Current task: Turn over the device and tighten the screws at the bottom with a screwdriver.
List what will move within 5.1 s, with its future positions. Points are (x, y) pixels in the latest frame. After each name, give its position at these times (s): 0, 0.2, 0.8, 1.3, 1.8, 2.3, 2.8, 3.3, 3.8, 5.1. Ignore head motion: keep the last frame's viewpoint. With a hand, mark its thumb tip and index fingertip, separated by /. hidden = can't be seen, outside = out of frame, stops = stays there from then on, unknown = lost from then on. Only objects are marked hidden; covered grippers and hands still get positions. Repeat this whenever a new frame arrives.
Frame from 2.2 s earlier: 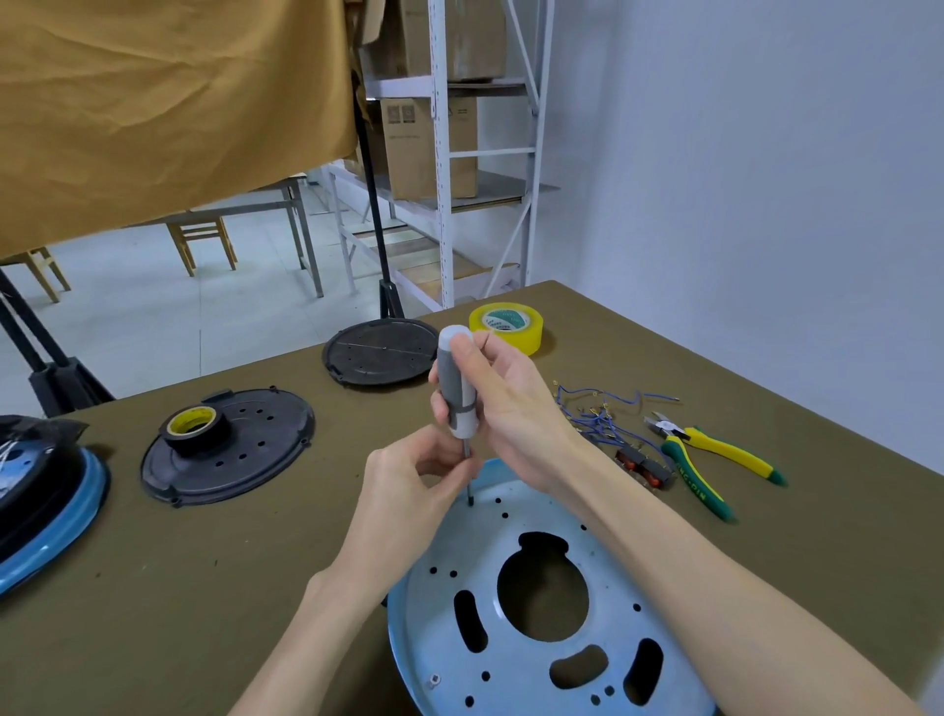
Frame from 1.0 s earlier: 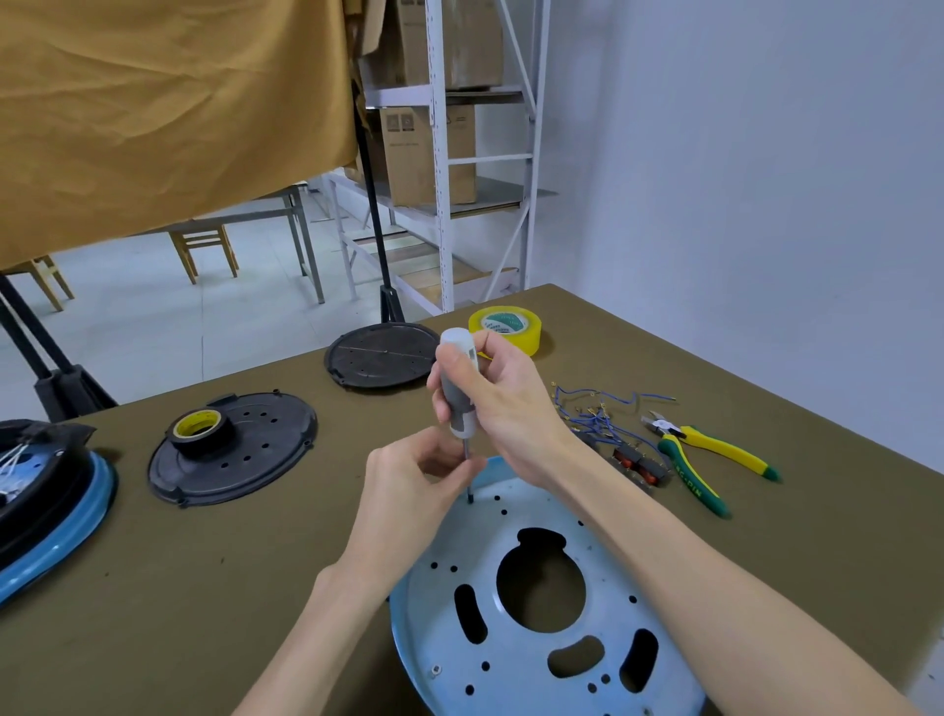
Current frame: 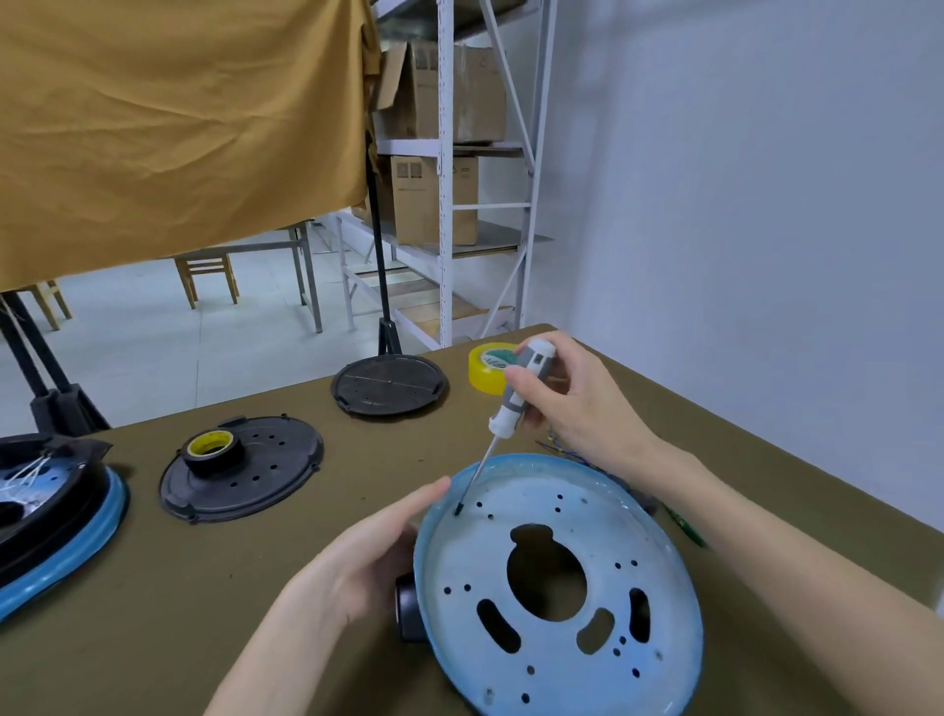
round blue and black device: (555, 590) (565, 591) (480, 461) (467, 448) (450, 473) (579, 570) (581, 582) (580, 583) (583, 580) (606, 586)
grey and white screwdriver: (510, 409) (532, 402) (635, 340) (605, 455) (555, 385) (534, 386) (519, 406) (519, 412) (513, 418) (519, 421)
left hand: (462, 483)/(475, 538) (460, 503)/(477, 559) (510, 439)/(447, 378) (490, 458)/(446, 379) (451, 423)/(395, 387) (493, 479)/(497, 509) (487, 498)/(479, 539) (487, 503)/(469, 549) (494, 502)/(490, 543) (508, 535)/(499, 562)
right hand: (508, 369)/(516, 367) (533, 360)/(544, 362) (655, 300)/(649, 332) (605, 474)/(621, 487) (558, 384)/(568, 376) (518, 372)/(532, 344) (507, 394)/(502, 366) (478, 387)/(517, 370) (464, 384)/(519, 377) (492, 386)/(528, 384)

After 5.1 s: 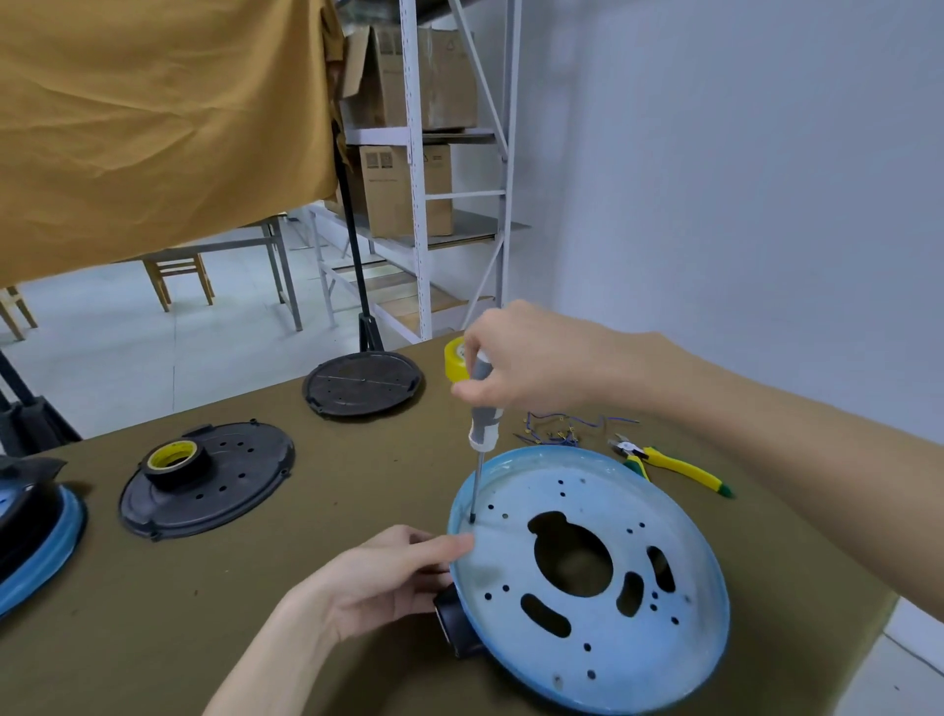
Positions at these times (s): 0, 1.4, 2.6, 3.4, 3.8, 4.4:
left hand: (480, 536)/(475, 562) (476, 530)/(475, 563) (473, 532)/(475, 564) (463, 502)/(486, 550) (464, 505)/(485, 541) (466, 516)/(485, 547)
right hand: (456, 383)/(493, 380) (447, 397)/(493, 364) (450, 415)/(474, 387) (457, 384)/(479, 372) (454, 394)/(494, 366) (473, 406)/(464, 365)

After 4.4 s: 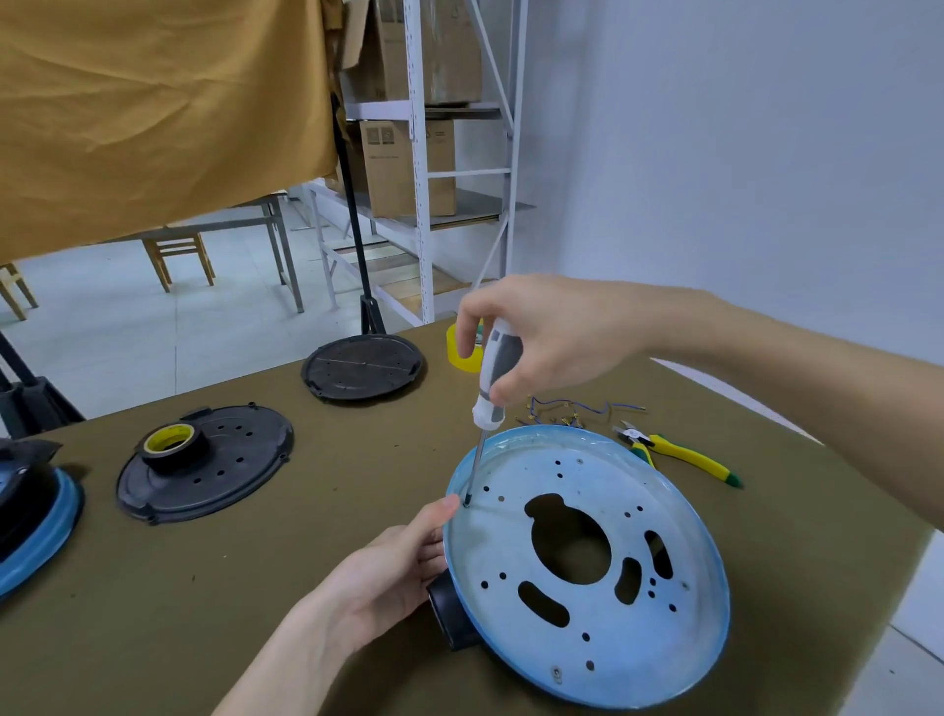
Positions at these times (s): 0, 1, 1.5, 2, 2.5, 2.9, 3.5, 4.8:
round blue and black device: (583, 565) (580, 565) (582, 566) (582, 566) (582, 564) (582, 564) (581, 564) (540, 558)
grey and white screwdriver: (493, 396) (495, 407) (495, 412) (498, 413) (482, 406) (488, 410) (494, 411) (592, 347)
left hand: (468, 506)/(487, 537) (465, 500)/(492, 521) (466, 502)/(491, 526) (464, 502)/(490, 524) (463, 497)/(488, 530) (464, 496)/(480, 535) (462, 501)/(488, 527) (452, 520)/(456, 520)
right hand: (477, 393)/(467, 351) (463, 381)/(479, 362) (482, 403)/(454, 356) (455, 387)/(491, 346) (451, 388)/(464, 364) (461, 394)/(466, 378) (488, 417)/(458, 380) (610, 330)/(613, 344)

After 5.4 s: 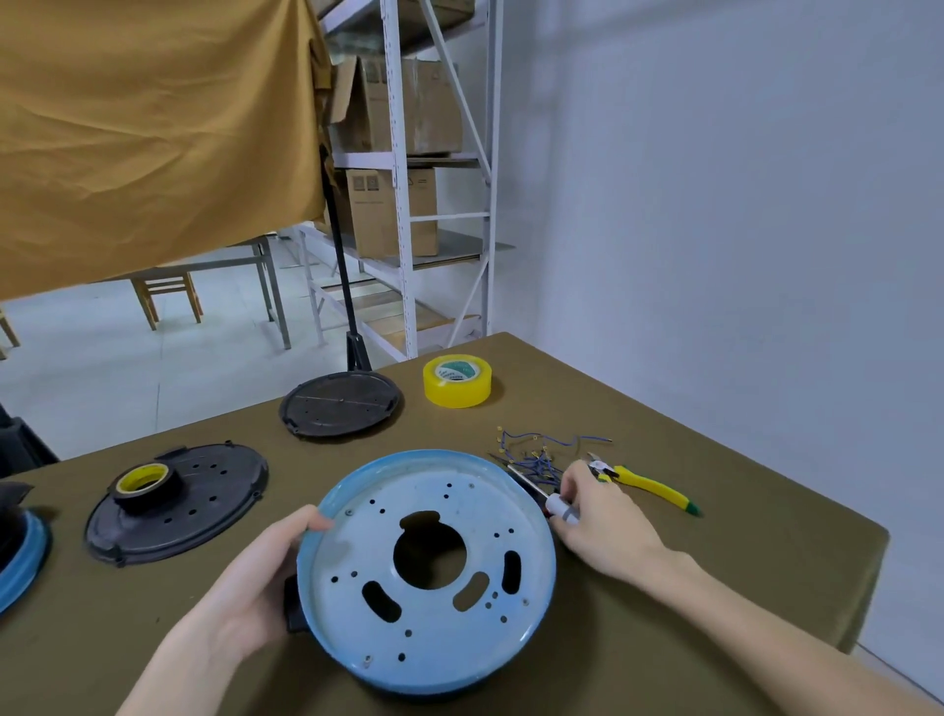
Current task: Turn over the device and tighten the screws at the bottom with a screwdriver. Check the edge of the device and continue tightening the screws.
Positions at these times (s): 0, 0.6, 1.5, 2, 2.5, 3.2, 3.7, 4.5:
round blue and black device: (425, 571) (425, 570) (435, 567) (465, 565) (493, 544) (514, 498) (516, 491) (509, 490)
grey and white screwdriver: (561, 506) (571, 504) (642, 504) (655, 520) stops
left hand: (342, 538)/(348, 544) (345, 528)/(350, 540) (353, 526)/(362, 538) (374, 498)/(397, 525) (385, 479)/(404, 476) (529, 463)/(524, 435) (537, 465)/(535, 428) (530, 430)/(486, 388)
right hand: (553, 511)/(569, 497) (561, 496)/(577, 492) (639, 500)/(643, 494) (469, 480)/(470, 491) (432, 442)/(422, 451) (564, 416)/(537, 430) (569, 414)/(541, 428) (521, 399)/(514, 440)

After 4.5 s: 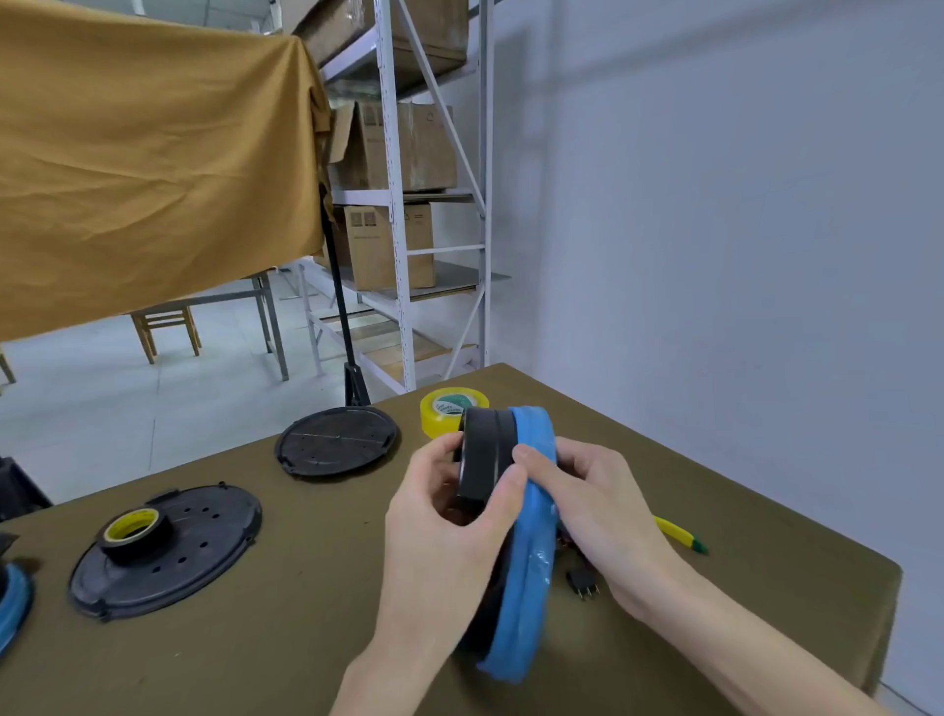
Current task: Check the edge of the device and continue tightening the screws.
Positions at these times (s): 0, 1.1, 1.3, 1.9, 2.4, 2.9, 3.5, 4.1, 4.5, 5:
round blue and black device: (506, 539) (500, 609) (499, 620) (507, 628) stops
left hand: (525, 477)/(481, 432) (420, 538)/(441, 541) (410, 548)/(427, 560) (415, 563)/(428, 584) (410, 565)/(430, 585) (406, 552)/(409, 595) (405, 550)/(417, 588) (405, 551)/(426, 577) (409, 551)/(420, 593) (407, 550)/(436, 571)
right hand: (517, 442)/(511, 485) (430, 500)/(430, 505) (417, 512)/(424, 530) (422, 528)/(437, 548) (420, 534)/(429, 547) (426, 531)/(439, 547) stops

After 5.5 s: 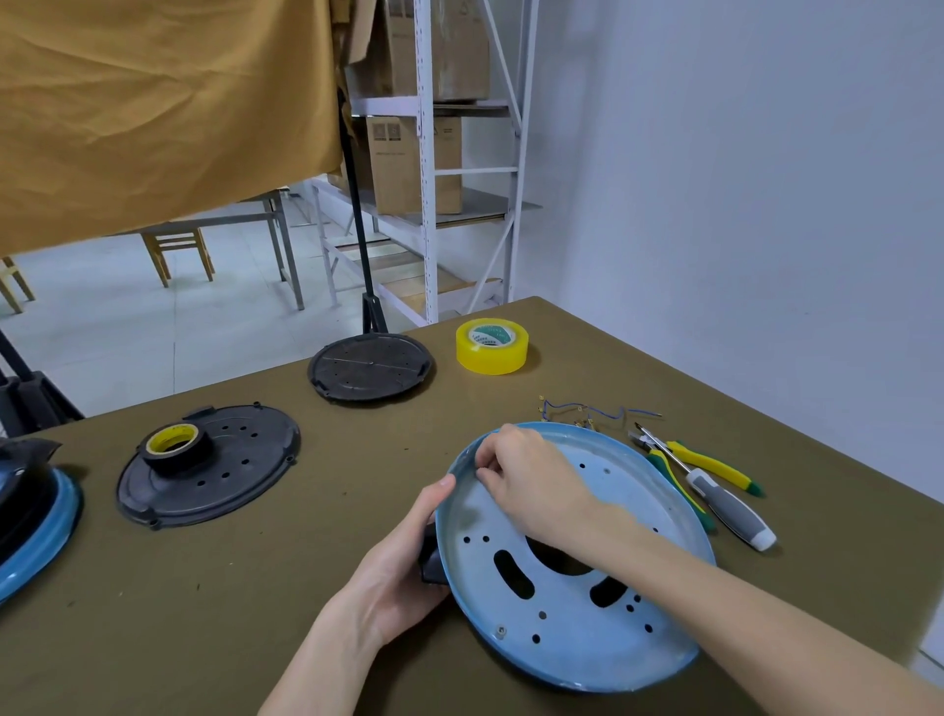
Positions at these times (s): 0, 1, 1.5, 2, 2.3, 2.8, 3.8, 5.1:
round blue and black device: (571, 557) (571, 557) (569, 556) (571, 555) (573, 554) (571, 554) (564, 526) (584, 477)
left hand: (465, 476)/(475, 522) (470, 479)/(491, 506) (468, 478)/(489, 506) (464, 481)/(475, 523) (464, 479)/(487, 511) (468, 482)/(494, 511) (438, 470)/(480, 473) (483, 390)/(503, 412)
right hand: (486, 462)/(486, 474) (477, 462)/(497, 481) (478, 461)/(495, 481) (485, 461)/(489, 474) (476, 461)/(497, 483) (475, 468)/(490, 486) (463, 420)/(508, 477) (574, 397)/(555, 402)

